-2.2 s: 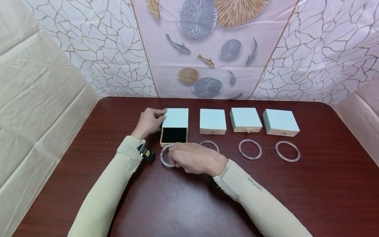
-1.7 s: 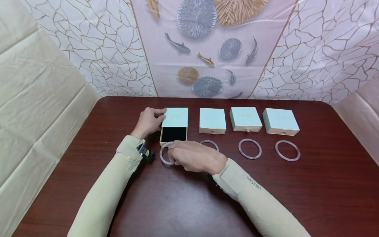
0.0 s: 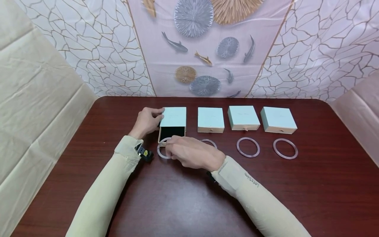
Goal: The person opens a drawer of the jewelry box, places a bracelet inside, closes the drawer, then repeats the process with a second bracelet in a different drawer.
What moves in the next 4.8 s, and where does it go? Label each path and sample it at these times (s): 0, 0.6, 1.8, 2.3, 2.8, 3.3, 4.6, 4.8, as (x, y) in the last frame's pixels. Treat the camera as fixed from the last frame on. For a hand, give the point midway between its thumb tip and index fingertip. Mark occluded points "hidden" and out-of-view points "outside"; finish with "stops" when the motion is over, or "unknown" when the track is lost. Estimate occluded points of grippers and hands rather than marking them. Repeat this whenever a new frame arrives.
pale lilac bangle bracelet: (169, 148) (169, 146) (169, 143) (169, 142) stops
right hand: (176, 157) (176, 155) (177, 151) (177, 151) (178, 150) (178, 148) stops

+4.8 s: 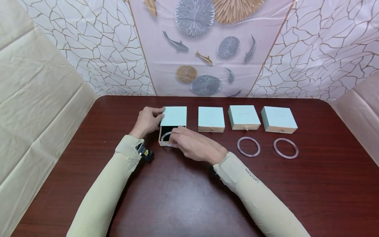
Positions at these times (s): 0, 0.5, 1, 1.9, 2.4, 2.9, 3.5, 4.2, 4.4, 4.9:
right hand: (178, 146) (178, 145) (178, 144) (179, 143) (179, 142) (181, 140) (180, 137) stops

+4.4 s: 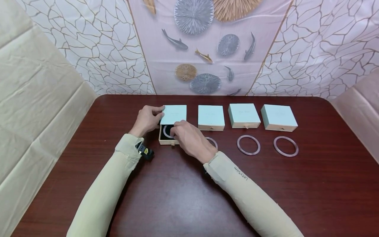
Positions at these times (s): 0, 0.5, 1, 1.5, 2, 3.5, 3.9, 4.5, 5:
right hand: (179, 135) (179, 136) (178, 136) (177, 137) (177, 141) (181, 143) stops

